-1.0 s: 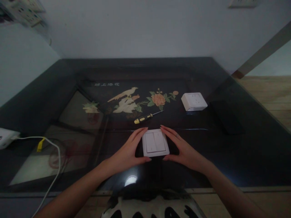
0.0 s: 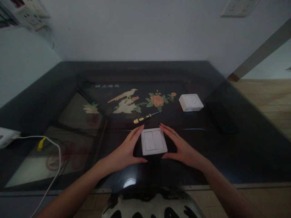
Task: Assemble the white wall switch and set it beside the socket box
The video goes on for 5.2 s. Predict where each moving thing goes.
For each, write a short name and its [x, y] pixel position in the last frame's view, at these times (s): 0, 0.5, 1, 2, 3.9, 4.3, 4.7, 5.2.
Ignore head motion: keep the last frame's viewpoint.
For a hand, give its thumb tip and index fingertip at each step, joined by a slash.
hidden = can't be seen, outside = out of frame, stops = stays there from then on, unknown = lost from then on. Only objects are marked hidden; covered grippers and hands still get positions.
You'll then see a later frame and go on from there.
white double rocker wall switch: [154, 141] [154, 141] [179, 127] [200, 117] stops
yellow and black screwdriver: [144, 118] [144, 118] [144, 118] [144, 118] hidden [179, 116] stops
left hand: [146, 160]/[145, 126] [145, 154]/[141, 136] [178, 140]/[170, 120] [203, 129]/[192, 110] unknown
right hand: [161, 157]/[159, 127] [166, 150]/[165, 133] [193, 129]/[189, 121] [213, 116]/[207, 113] [183, 137]/[175, 137] stops

